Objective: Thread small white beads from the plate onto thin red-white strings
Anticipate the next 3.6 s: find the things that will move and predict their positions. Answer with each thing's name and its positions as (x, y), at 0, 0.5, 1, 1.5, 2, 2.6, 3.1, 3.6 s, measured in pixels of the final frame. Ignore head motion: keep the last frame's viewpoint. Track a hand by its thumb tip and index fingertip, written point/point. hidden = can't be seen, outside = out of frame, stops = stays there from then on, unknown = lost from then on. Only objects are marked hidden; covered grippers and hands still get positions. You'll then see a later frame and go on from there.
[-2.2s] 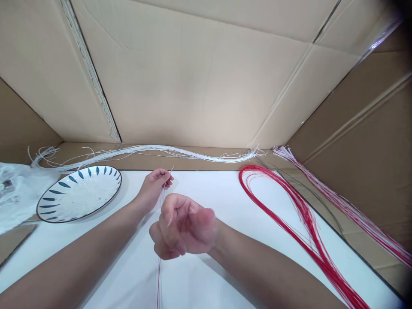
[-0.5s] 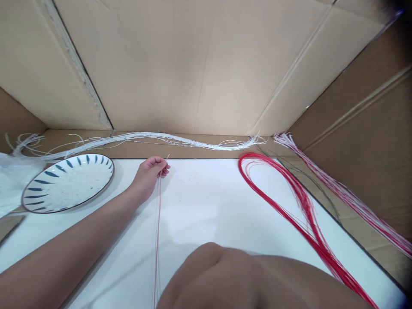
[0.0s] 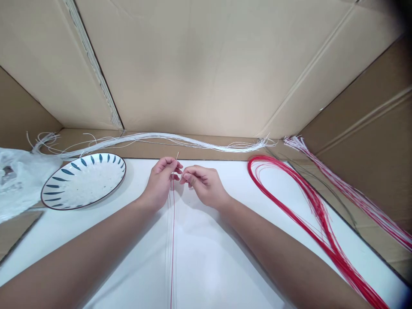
left hand: (178, 160)/(176, 166) (183, 161)/(180, 166) (182, 160)/(183, 164) (184, 166)/(185, 171) (186, 166)/(187, 172) (181, 163)/(184, 166) (182, 165)/(185, 170) (184, 166)/(188, 170)
right hand: (182, 175)/(182, 182) (186, 174)/(180, 174) (192, 168)/(190, 167) (191, 175)/(188, 179) (191, 176)/(190, 181) (194, 168)/(192, 173) (194, 170)/(193, 175) (194, 175)/(193, 177)

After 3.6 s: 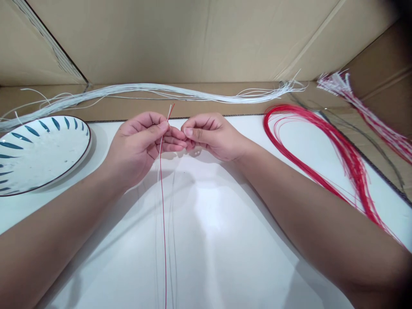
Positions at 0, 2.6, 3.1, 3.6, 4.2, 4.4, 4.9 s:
thin red and white string pair: (162, 189) hidden hidden (166, 211) (164, 188) (164, 185) (159, 178)
right hand: (182, 134)/(183, 140) (203, 160)/(172, 177) unknown

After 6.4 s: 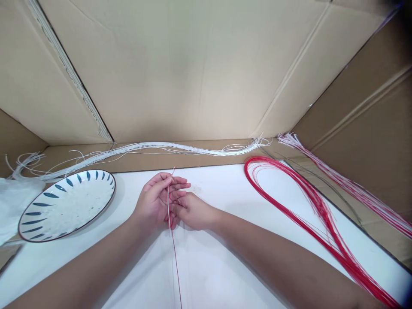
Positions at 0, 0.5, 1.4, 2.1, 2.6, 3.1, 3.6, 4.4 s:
left hand: (173, 178)/(172, 183) (182, 194)/(180, 201) (187, 189)/(185, 196) (182, 190)/(179, 197) (184, 189)/(182, 197) (182, 187)/(182, 194) stops
right hand: (170, 210)/(168, 220) (187, 187)/(187, 189) (189, 187)/(189, 193) (205, 179)/(203, 180) (205, 183)/(203, 186) (203, 187)/(201, 188) (200, 188)/(197, 189) (191, 185)/(195, 185)

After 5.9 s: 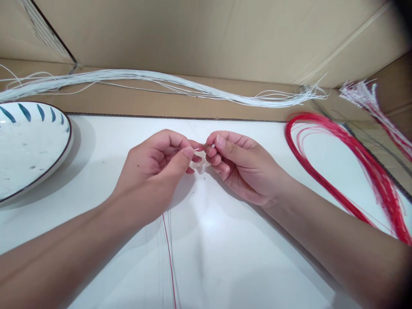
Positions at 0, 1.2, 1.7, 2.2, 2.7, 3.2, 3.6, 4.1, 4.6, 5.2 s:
thin red and white string pair: (165, 223) (160, 230) (160, 232) (160, 240) (159, 233) (159, 234) (160, 235) (160, 238) (161, 238) (165, 233)
left hand: (195, 146)/(196, 155) (192, 150)/(194, 158) (194, 152)/(194, 161) (197, 155)/(199, 160) (193, 152)/(195, 159) (191, 154)/(197, 155) (192, 156)/(196, 155) (197, 158)/(200, 159) (199, 161)/(203, 160) (200, 161)/(202, 164)
right hand: (211, 136)/(212, 146) (202, 147)/(204, 153) (201, 149)/(203, 153) (200, 154)/(207, 151) (200, 158)/(207, 156) (205, 158)/(210, 149) (204, 158)/(210, 149) (201, 158)/(209, 149) (201, 158)/(208, 145) (199, 161)/(202, 150)

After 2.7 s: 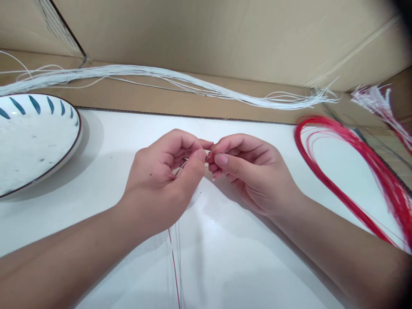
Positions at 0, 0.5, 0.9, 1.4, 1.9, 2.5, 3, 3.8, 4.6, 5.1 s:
thin red and white string pair: (169, 232) (170, 233) (170, 234) (171, 237) (171, 237) (175, 232) (181, 226) (197, 225) (181, 222) (178, 228)
left hand: (205, 150)/(207, 158) (203, 152)/(209, 153) (204, 154)/(208, 153) (208, 157)/(211, 158) (211, 160)/(214, 158) (211, 160)/(213, 163) (209, 159)/(210, 169) (207, 168)/(215, 162) (196, 149)/(199, 159) (204, 157)/(206, 171)
right hand: (212, 156)/(220, 155) (218, 156)/(224, 148) (217, 156)/(225, 148) (215, 156)/(223, 148) (213, 157)/(222, 144) (210, 159)/(215, 148) (213, 159)/(218, 140) (219, 148)/(221, 157) (215, 176)/(211, 181) (222, 155)/(226, 147)

